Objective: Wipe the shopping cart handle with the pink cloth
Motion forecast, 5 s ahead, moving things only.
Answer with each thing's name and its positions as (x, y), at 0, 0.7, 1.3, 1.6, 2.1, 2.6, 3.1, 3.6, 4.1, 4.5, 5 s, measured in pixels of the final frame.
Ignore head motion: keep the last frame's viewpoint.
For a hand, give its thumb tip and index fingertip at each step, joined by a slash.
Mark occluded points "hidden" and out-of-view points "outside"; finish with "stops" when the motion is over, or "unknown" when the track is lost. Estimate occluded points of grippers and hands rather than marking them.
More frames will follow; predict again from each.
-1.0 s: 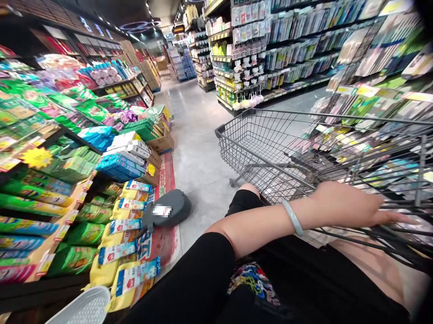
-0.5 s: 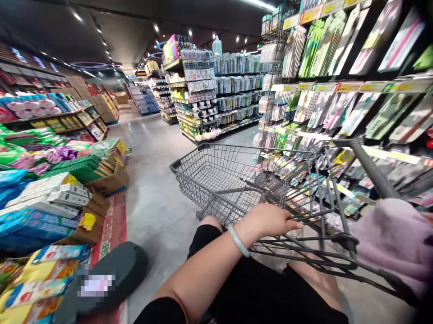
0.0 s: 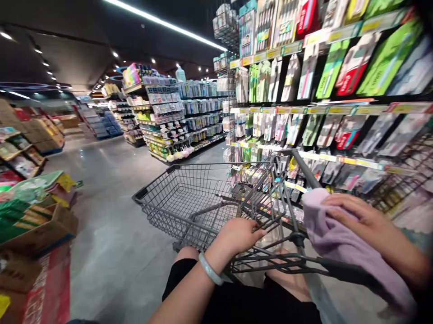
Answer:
black wire shopping cart: (227, 212) (224, 205) (216, 202) (213, 204) (212, 214) (212, 208) (218, 209) (222, 204) (225, 204) (240, 201) (241, 202)
pink cloth: (342, 243) (346, 256) (321, 249) (306, 244) (269, 244) (245, 244) (231, 245) (226, 238) (242, 231) (254, 232) (248, 226)
left hand: (267, 232)/(258, 231) (319, 241)/(318, 217) (281, 226)/(294, 230) (278, 220)/(284, 209) (246, 230)/(241, 230) (230, 226)/(225, 232) (218, 223)/(215, 230) (213, 217)/(207, 226) (227, 214)/(221, 221) (243, 214)/(237, 220) (237, 211)/(230, 219)
right hand: (348, 229)/(343, 226) (354, 255)/(331, 232) (321, 234)/(316, 235) (300, 234)/(297, 227) unknown

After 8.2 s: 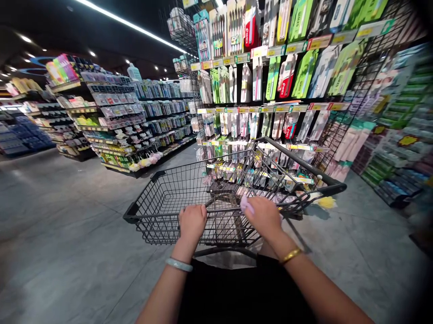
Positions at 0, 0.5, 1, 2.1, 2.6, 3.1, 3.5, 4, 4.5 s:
black wire shopping cart: (220, 196) (217, 193) (214, 194) (216, 197) (213, 196) (208, 197) (210, 196) (210, 198) (210, 201)
pink cloth: (246, 205) (246, 203) (245, 202) (235, 217) (241, 214) (304, 182) (324, 174) (289, 218) (267, 214)
left hand: (207, 205)/(207, 213) (219, 202)/(219, 209) (222, 202)/(222, 209) (222, 213)/(228, 205) (234, 214)/(240, 212) (231, 213)/(236, 209) (235, 209)/(237, 207) (257, 213)/(254, 221) (244, 220)/(243, 230)
right hand: (245, 208)/(245, 205) (245, 204)/(246, 202) (247, 205)/(247, 203) (235, 225)/(226, 219) (243, 217)/(237, 211) (306, 190)/(294, 179) (322, 174)/(306, 164) (271, 210)/(265, 214) (256, 204)/(249, 209)

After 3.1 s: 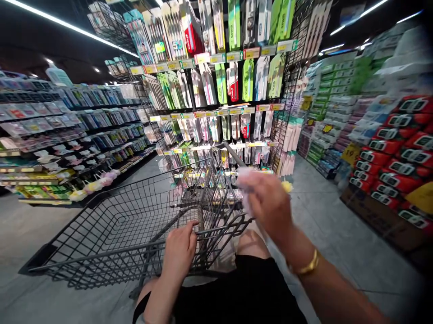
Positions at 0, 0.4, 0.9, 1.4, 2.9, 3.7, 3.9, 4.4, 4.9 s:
black wire shopping cart: (162, 223) (164, 221) (166, 224) (165, 227) (153, 235) (139, 230) (137, 229) (126, 236) (120, 240)
pink cloth: (246, 189) (265, 176) (243, 226) (224, 227) (188, 239) (173, 243) (126, 306) (143, 275) (164, 258)
left hand: (192, 234)/(199, 227) (195, 229)/(199, 224) (219, 226)/(219, 235) (205, 239)/(207, 249) (154, 267)/(169, 274) (127, 323)/(129, 317) outside outside (112, 314)/(102, 318)
right hand: (250, 196)/(238, 189) (263, 176)/(250, 168) (226, 223)/(221, 228) (212, 219)/(206, 227) (205, 241)/(196, 244) (180, 247)/(172, 256) (138, 271)/(140, 276) outside/(138, 277) (136, 248)/(154, 249)

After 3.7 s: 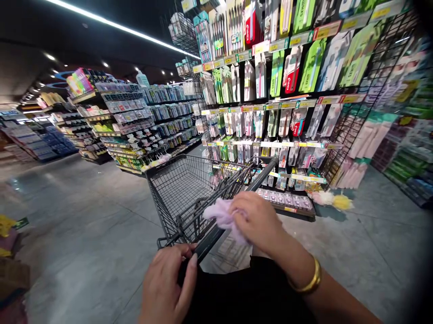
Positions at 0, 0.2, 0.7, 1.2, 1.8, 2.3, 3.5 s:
black wire shopping cart: (200, 198) (197, 197) (190, 200) (184, 202) (178, 210) (163, 211) (162, 216)
pink cloth: (225, 216) (192, 248) (201, 232) (214, 225) (212, 230) (185, 242) (239, 211)
left hand: (192, 260)/(193, 256) (179, 260)/(182, 257) (154, 267)/(156, 262) (181, 250)/(173, 250) (152, 258)/(141, 272) (164, 244)/(161, 256) (185, 233)/(182, 246)
right hand: (230, 221)/(223, 226) (200, 227)/(200, 232) (181, 256)/(196, 232) (196, 210)/(206, 216) (204, 208)/(214, 212) (183, 226)/(192, 229) (229, 197)/(234, 204)

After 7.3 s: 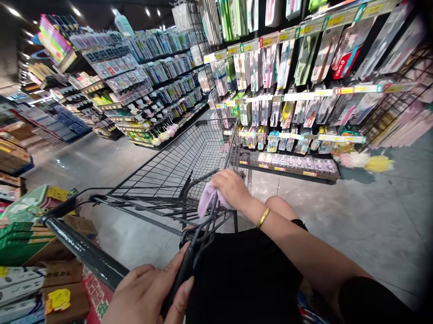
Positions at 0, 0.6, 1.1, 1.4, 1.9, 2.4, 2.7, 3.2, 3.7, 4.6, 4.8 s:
black wire shopping cart: (176, 189) (174, 184) (176, 180) (180, 182) (178, 182) (177, 182) (184, 178) (195, 169) (212, 164) (246, 166) (244, 169)
pink cloth: (210, 198) (201, 211) (180, 208) (207, 188) (223, 178) (231, 187) (253, 176) (288, 173) (298, 172) (270, 186) (264, 176)
left hand: (194, 288)/(196, 246) (125, 298)/(136, 258) (114, 262)/(126, 235) (176, 192)/(179, 185) (173, 190)/(170, 211) (164, 194)/(160, 215) (165, 193)/(160, 210) (170, 186)/(164, 201) (189, 177)/(181, 191) (213, 169)/(207, 183) (224, 167)/(225, 169)
right hand: (211, 186)/(211, 187) (182, 208)/(193, 203) (182, 216)/(183, 200) (200, 193)/(199, 181) (214, 179)/(216, 170) (218, 184)/(224, 176) (245, 175)/(249, 167) (281, 159)/(282, 163) (294, 150)/(292, 159) (256, 160)/(264, 172) (275, 131)/(269, 149)

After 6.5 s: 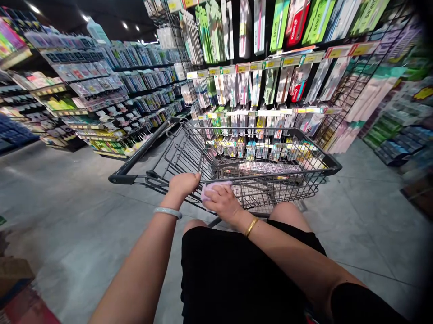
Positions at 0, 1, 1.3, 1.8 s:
pink cloth: (214, 191) (244, 180) (266, 187) (274, 189)
left hand: (198, 177)/(194, 191) (236, 166)/(228, 178) (265, 171)/(249, 182) (265, 172)/(246, 183)
right hand: (211, 205)/(206, 205) (234, 191)/(229, 191) (263, 190)/(254, 188) (280, 195)/(272, 187)

